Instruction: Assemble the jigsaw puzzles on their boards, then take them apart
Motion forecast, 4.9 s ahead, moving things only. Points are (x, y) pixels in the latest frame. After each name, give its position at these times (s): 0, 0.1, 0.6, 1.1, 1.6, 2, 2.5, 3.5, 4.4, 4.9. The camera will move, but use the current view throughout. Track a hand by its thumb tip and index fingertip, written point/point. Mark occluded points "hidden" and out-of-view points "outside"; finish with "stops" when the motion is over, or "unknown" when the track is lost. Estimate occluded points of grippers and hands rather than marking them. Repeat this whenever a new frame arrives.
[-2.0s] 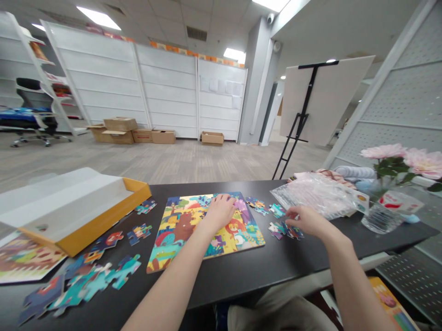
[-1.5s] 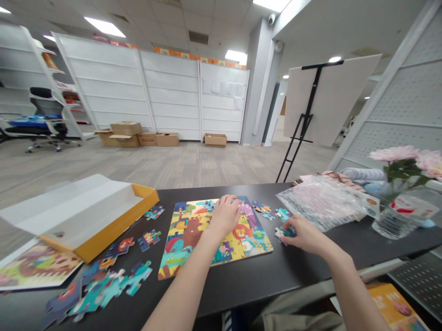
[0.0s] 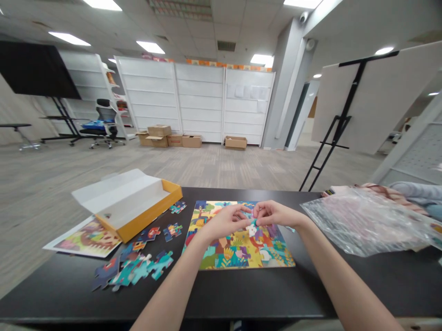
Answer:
white and teal puzzle piece: (252, 228) (251, 227) (254, 228) (258, 254) (255, 256) (256, 254) stops
left hand: (251, 225)/(253, 217) (250, 225)/(253, 213) (250, 220)/(245, 221) (252, 266)/(253, 245) (255, 271)/(255, 255) (254, 268)/(256, 256) (249, 267)/(254, 258) (242, 269)/(246, 255) (248, 266)/(251, 258) (249, 267)/(251, 255)
right hand: (255, 225)/(255, 220) (252, 221)/(253, 218) (252, 220)/(253, 221) (253, 255)/(252, 248) (253, 253)/(252, 244) (262, 255)/(260, 246) (263, 255)/(260, 246) (259, 262)/(256, 249) stops

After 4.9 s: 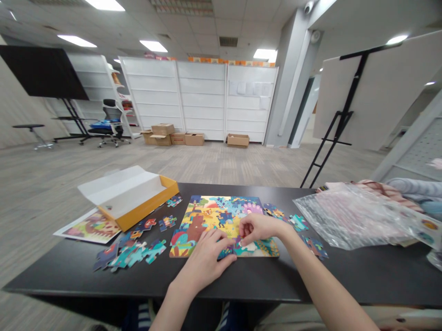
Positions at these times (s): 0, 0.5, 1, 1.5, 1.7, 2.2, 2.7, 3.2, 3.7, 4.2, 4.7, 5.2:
light blue leaf-patterned puzzle piece: hidden hidden hidden hidden hidden hidden hidden hidden (280, 216) (278, 217) (249, 209) (214, 227)
left hand: (234, 256)/(237, 245) (234, 256)/(238, 247) (236, 256)/(241, 249) (236, 256)/(239, 249) (238, 257)/(241, 248) (236, 255)/(240, 249) (235, 255)/(240, 249) (235, 256)/(240, 249) (235, 255)/(239, 250) (235, 255)/(239, 251) (233, 246)/(234, 238) (216, 239)/(214, 222)
right hand: (242, 251)/(244, 239) (240, 249)/(242, 239) (241, 248)/(242, 239) (241, 251)/(243, 239) (244, 252)/(244, 239) (280, 199)/(282, 201) (272, 210)/(275, 207) (275, 212)/(280, 212) (290, 211)/(289, 205) (279, 224)/(277, 214) (254, 214)/(256, 213) (231, 223)/(234, 220)

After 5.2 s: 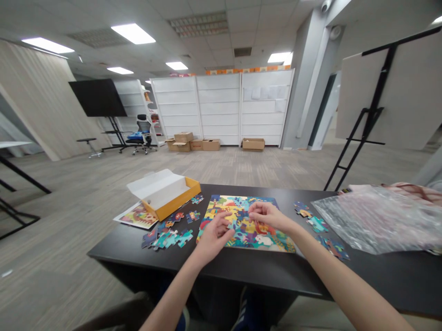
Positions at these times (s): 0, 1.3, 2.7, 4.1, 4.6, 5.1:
light blue leaf-patterned puzzle piece: (233, 221) (214, 240) (218, 236) (213, 234) stops
left hand: (235, 229)/(233, 215) (208, 250)/(213, 235) (215, 244)/(219, 238) (158, 248)/(168, 233) (151, 233)/(160, 230) (155, 236)/(162, 236)
right hand: (248, 216)/(250, 215) (251, 213)/(251, 215) (250, 216)/(250, 217) (258, 204)/(256, 208) (256, 210)/(254, 212) (256, 210)/(254, 212)

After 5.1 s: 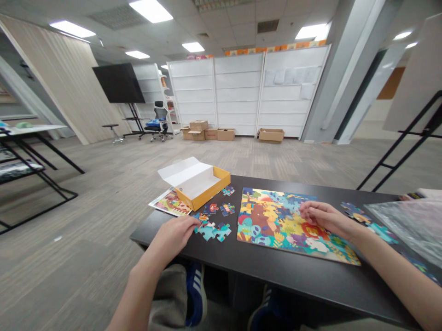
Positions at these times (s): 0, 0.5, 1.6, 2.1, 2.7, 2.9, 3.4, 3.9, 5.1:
yellow and navy puzzle piece: (360, 218) (360, 218) (360, 218) (360, 218) (361, 212) (349, 219) stops
left hand: (194, 226)/(200, 226) (226, 198)/(229, 190) (226, 204)/(224, 199) (230, 202)/(229, 196) (228, 202)/(226, 196) (229, 202)/(226, 196) (230, 203)/(227, 196) (235, 205)/(233, 197) (247, 213)/(246, 207)
right hand: (307, 210)/(300, 211) (306, 211)/(299, 213) (305, 210)/(299, 212) (370, 189)/(369, 194) (357, 209)/(361, 215) (350, 214)/(353, 216) (408, 264)/(397, 246) (423, 289)/(416, 269) (405, 273)/(387, 259)

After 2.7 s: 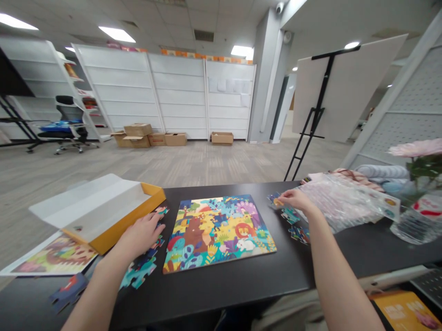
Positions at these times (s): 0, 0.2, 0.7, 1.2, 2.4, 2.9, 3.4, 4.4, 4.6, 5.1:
yellow and navy puzzle piece: (278, 202) (271, 211) stops
teal and dark blue puzzle piece: hidden hidden hidden hidden hidden (294, 222) (298, 216) (278, 208) (258, 206) (255, 202)
left hand: (162, 224)/(161, 217) (162, 224)/(161, 217) (163, 226)/(162, 217) (166, 228)/(167, 217) (180, 235)/(181, 227) (179, 234)/(180, 226) (181, 235)/(182, 226) (179, 235)/(180, 228) (178, 235)/(180, 228) (176, 229)/(178, 228)
right hand: (276, 200)/(280, 204) (272, 206)/(274, 207) (305, 236)/(300, 223) (313, 253)/(309, 238) (301, 248)/(294, 238) (290, 222)/(290, 216) (301, 223)/(292, 209) (280, 219)/(274, 209) (258, 209)/(256, 203) (251, 202)/(252, 199)

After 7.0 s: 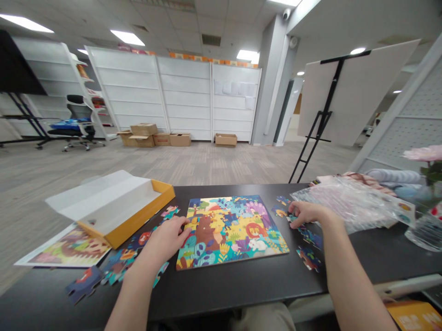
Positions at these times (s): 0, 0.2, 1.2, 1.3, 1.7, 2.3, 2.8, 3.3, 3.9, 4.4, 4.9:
teal and dark blue puzzle piece: (293, 219) (293, 218) (306, 220) stops
dark blue patterned puzzle piece: (308, 259) (308, 259) (308, 259) (308, 259) (308, 259) (309, 251) (212, 201) (201, 207) stops
left hand: (189, 227)/(190, 225) (189, 228)/(189, 225) (144, 237)/(147, 231) (148, 236)/(152, 230) (196, 229)/(199, 228) (202, 237)/(205, 239) (202, 240)/(207, 239) (202, 238)/(205, 239) (203, 242)/(206, 239) (203, 242)/(204, 242) (154, 238)/(161, 233)
right hand: (293, 228)/(290, 215) (292, 227)/(290, 215) (290, 206)/(296, 209) (302, 215)/(308, 219) (326, 253)/(328, 255) (306, 255)/(308, 242) (214, 206)/(211, 199) (206, 211)/(201, 207) (202, 216)/(201, 211) (201, 214)/(202, 214) (205, 217)/(204, 218)

